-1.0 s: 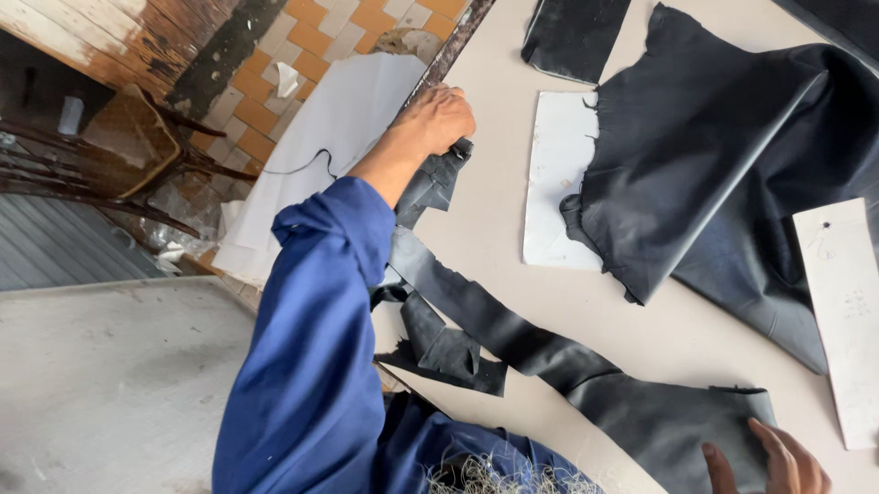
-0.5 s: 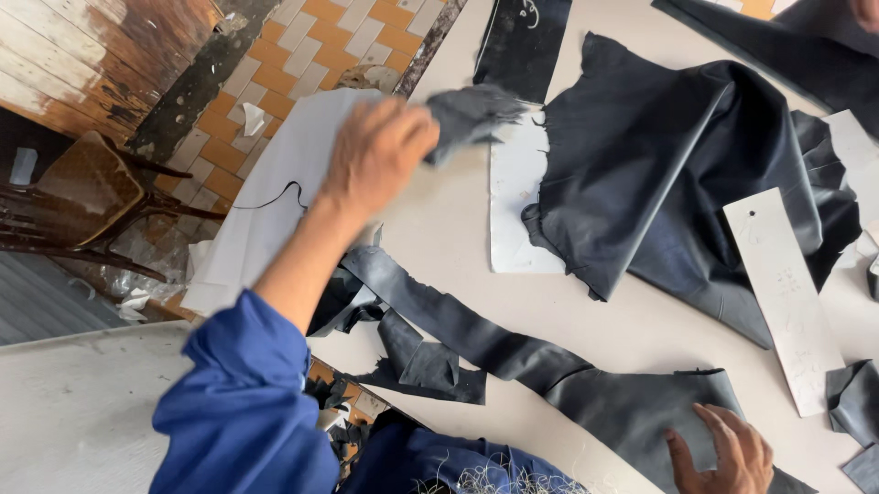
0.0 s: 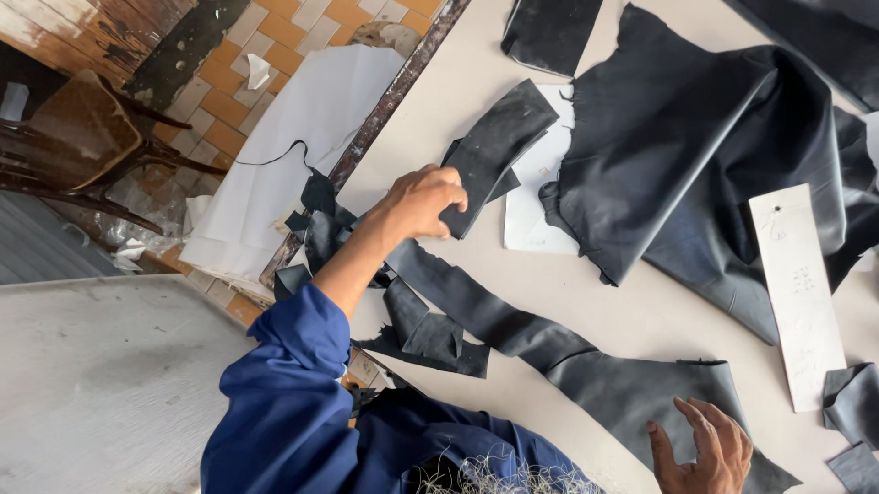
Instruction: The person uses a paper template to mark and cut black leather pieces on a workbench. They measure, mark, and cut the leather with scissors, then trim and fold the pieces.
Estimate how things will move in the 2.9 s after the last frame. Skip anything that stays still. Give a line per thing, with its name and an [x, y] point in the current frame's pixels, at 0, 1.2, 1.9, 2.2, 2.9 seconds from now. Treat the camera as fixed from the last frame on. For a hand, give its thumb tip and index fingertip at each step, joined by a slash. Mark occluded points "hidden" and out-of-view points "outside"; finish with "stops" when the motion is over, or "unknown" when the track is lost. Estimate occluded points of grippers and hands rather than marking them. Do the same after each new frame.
long black leather panel: [494, 148] hidden [472, 31] [521, 9] [810, 231]
right hand: [655, 428]/[680, 406] [616, 404]/[624, 382] [587, 383]/[593, 367] [574, 380]/[577, 368] [649, 294]/[699, 278]

